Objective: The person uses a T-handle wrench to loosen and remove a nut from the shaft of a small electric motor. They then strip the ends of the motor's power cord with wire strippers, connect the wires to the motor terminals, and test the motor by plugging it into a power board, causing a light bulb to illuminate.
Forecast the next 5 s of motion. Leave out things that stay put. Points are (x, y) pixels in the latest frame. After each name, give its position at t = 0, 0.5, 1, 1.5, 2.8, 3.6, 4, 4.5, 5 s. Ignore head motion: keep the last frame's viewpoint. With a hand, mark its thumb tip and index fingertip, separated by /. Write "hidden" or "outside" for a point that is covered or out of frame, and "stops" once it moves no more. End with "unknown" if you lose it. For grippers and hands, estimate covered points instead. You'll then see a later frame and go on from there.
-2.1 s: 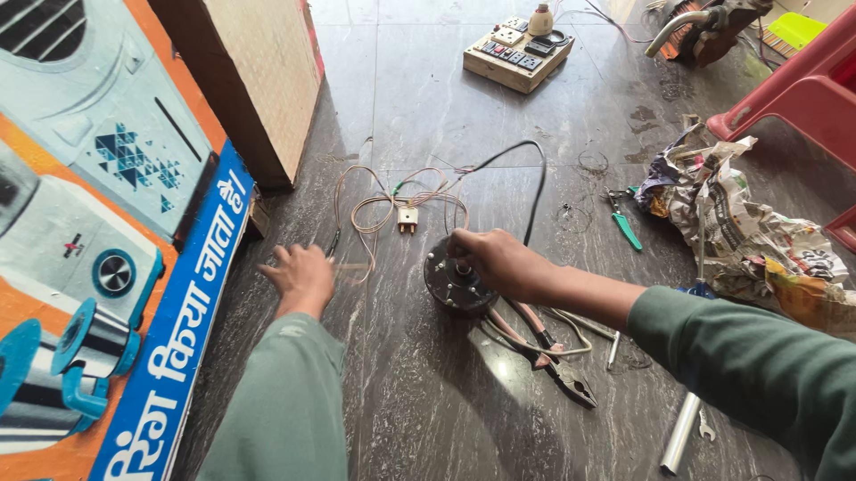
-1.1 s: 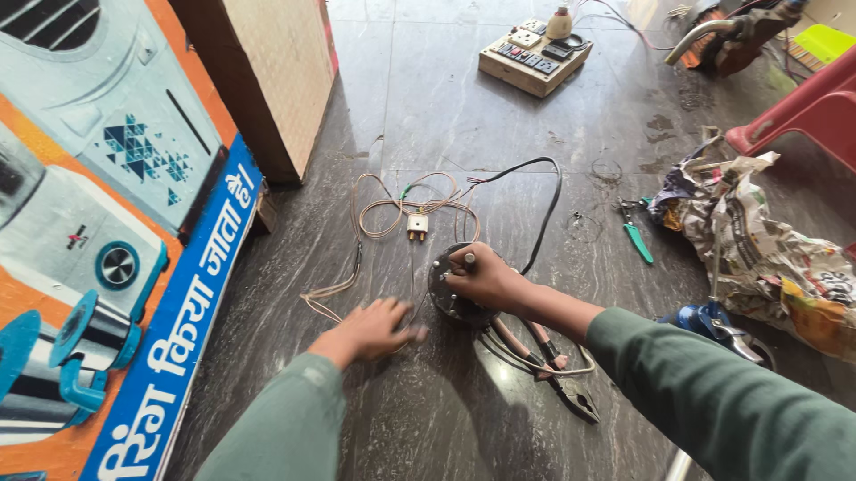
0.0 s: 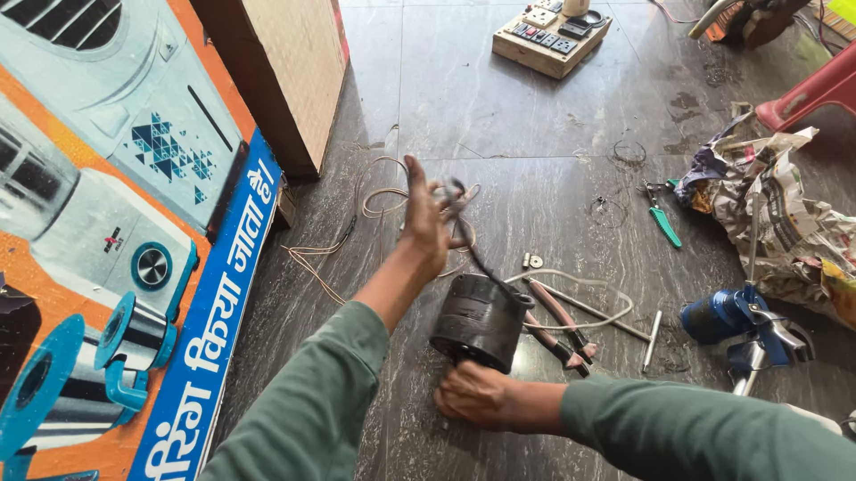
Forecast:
black electric motor: (479, 322) (488, 318) (494, 323) (494, 323) (501, 299) (464, 250) stops
thin beige wire with white plug: (388, 214) (388, 214) (388, 214) (413, 249) (384, 231) stops
black motor power cord: (472, 247) (505, 226) (519, 154) (586, 197) (676, 315) (422, 174) stops
off-white motor cable: (622, 301) (622, 301) (622, 301) (622, 301) (622, 301) (576, 329) (600, 303) (625, 384) (725, 382)
left hand: (406, 163)/(439, 183) (452, 140)/(450, 147) (459, 166)/(447, 150) (415, 203)/(407, 200) (513, 355)/(536, 280) (513, 325)/(522, 301) (545, 229)/(572, 248) (687, 287)/(693, 275) (772, 355)/(771, 352)
right hand: (459, 405)/(440, 392) (489, 401)/(448, 385) (511, 206)/(529, 122) (559, 174)/(544, 188) (601, 249)/(598, 245) (557, 296)/(555, 308) (574, 325)/(575, 323) (707, 308)/(698, 298) (791, 356)/(783, 362)

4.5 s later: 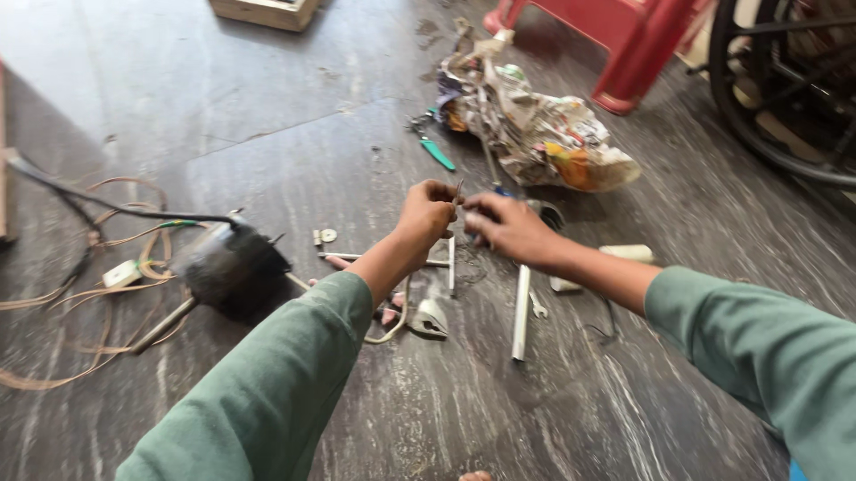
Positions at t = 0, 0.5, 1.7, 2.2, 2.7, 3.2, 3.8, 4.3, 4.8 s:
off-white motor cable: (397, 325) (483, 280) (341, 372) (309, 377) (280, 365) (281, 346) (253, 350) (252, 350) (240, 363)
white cylindrical capacitor with black leads: (566, 282) (566, 282) (491, 310) (363, 253) (346, 247) stops
left hand: (455, 204)/(459, 191) (529, 233)/(529, 231) (392, 204)/(392, 209) (322, 180)/(340, 167) (325, 183)/(326, 180) (323, 179)/(325, 174) (325, 172)/(331, 165) (336, 172)/(337, 165) (324, 176)/(326, 173)
right hand: (468, 218)/(462, 211) (538, 229)/(537, 236) (457, 245)/(465, 258) (360, 196)/(367, 206) (337, 175)/(344, 173) (326, 188)/(325, 181) (332, 180)/(346, 191) (341, 211)/(336, 193) (327, 174)/(319, 167)

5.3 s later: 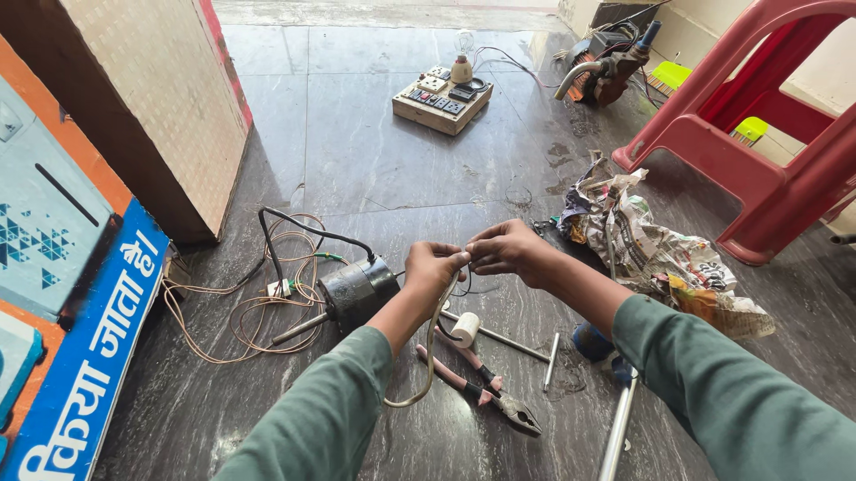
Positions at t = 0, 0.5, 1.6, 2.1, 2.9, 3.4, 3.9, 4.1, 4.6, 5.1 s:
off-white motor cable: (412, 400) (420, 392) (408, 406) (411, 408) (405, 411) (399, 413) stops
left hand: (467, 254)/(459, 253) (456, 242)/(448, 240) (464, 256)/(464, 257) (465, 260)/(467, 262) (474, 262)/(472, 276) (477, 271)/(478, 280) (483, 283)/(478, 282) (476, 284)/(474, 280) (471, 281)/(473, 281) (468, 271)/(466, 272)
right hand: (469, 246)/(470, 250) (461, 253)/(459, 252) (479, 262)/(476, 259) (477, 271)/(476, 270) (486, 275)/(478, 264) (485, 274)/(481, 270) (486, 277)/(490, 274) (492, 279)/(491, 284) (488, 279)/(490, 265) (475, 271)/(479, 261)

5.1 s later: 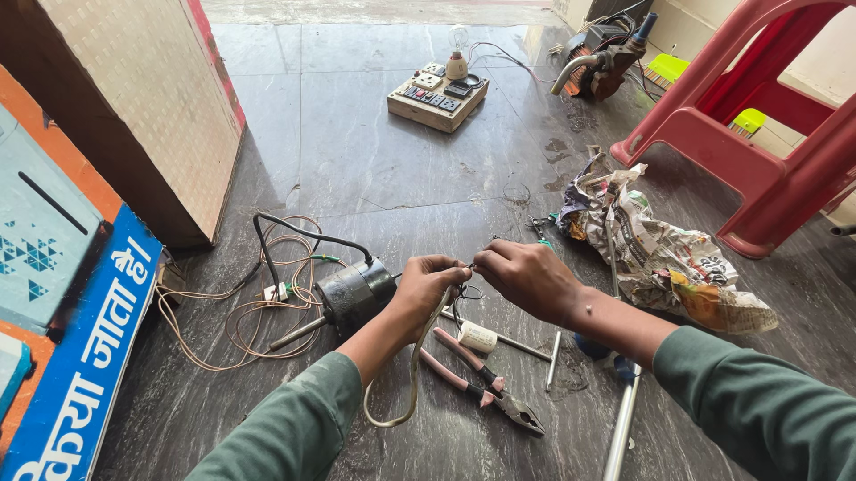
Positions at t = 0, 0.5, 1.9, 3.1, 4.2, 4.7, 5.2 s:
left hand: (470, 272)/(467, 273) (470, 279)/(466, 276) (473, 289)/(470, 286) (469, 294)/(466, 296) (455, 277)/(461, 274) (466, 284)/(464, 270) (468, 282)/(469, 274)
right hand: (476, 273)/(481, 262) (482, 271)/(484, 280) (481, 293)/(479, 296) (482, 294)/(489, 293) (467, 302)/(462, 299) (477, 271)/(471, 271) (470, 272)/(468, 271)

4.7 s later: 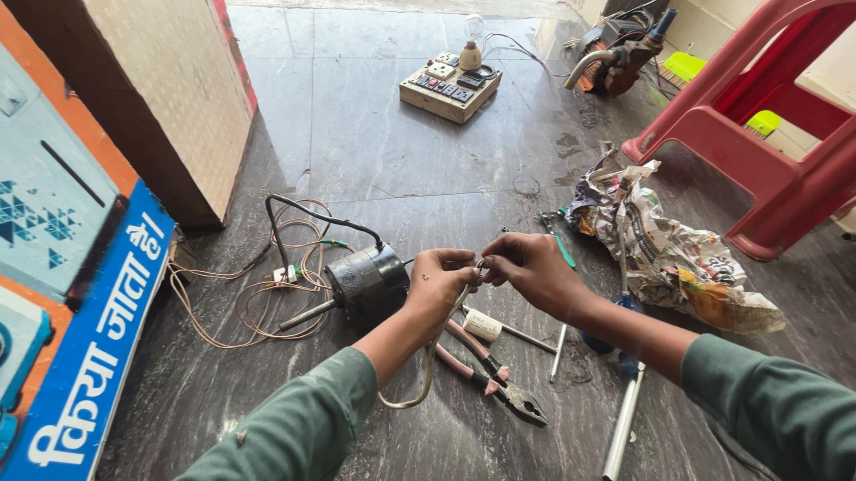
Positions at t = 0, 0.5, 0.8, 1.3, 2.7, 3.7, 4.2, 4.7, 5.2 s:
off-white motor cable: (415, 401) (412, 397) (411, 397) (406, 396) (410, 397) (463, 351) (443, 398) (437, 369) (434, 378)
white cylindrical capacitor with black leads: (481, 326) (482, 325) (482, 325) (481, 324) (481, 320) (486, 307) (482, 320) stops
green-handled wire stripper: (555, 238) (555, 238) (555, 238) (555, 238) (555, 238) (542, 219) (524, 235) (521, 192) (501, 228)
left hand: (477, 272)/(475, 258) (479, 270)/(480, 262) (480, 268)/(478, 262) (481, 273)/(479, 269) (465, 270)/(462, 267) (485, 286)/(484, 288) (477, 255)/(471, 251) (453, 232)/(448, 229) (458, 233)/(478, 249)
right hand: (489, 259)/(483, 259) (483, 259)/(481, 258) (492, 264)/(498, 261) (497, 268)/(499, 263) (500, 320)/(502, 322) (535, 247)/(553, 241) (513, 263)/(536, 249) (515, 216)/(515, 220) (473, 268)/(461, 238)

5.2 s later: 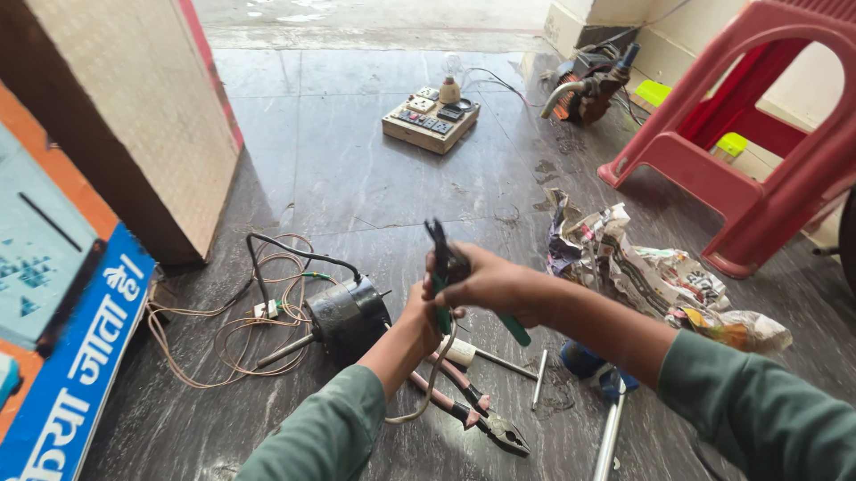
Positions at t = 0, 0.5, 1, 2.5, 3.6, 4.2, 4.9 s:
off-white motor cable: (415, 414) (412, 415) (412, 415) (423, 404) (435, 392) (431, 387) (409, 395)
green-handled wire stripper: (452, 267) (485, 278) (473, 279) (484, 259) (505, 268) (495, 274) (486, 264)
left hand: (435, 264)/(456, 279) (451, 274)/(450, 271) (452, 270)/(452, 271) (466, 255)/(448, 248) (481, 250)/(464, 274) (469, 243)/(464, 259) (458, 253)/(462, 252)
right hand: (442, 302)/(430, 272) (502, 304)/(495, 267) (486, 304)/(483, 276) (489, 283)/(492, 277) (507, 295)/(509, 284) (484, 294)/(481, 282) (501, 292)/(504, 275)

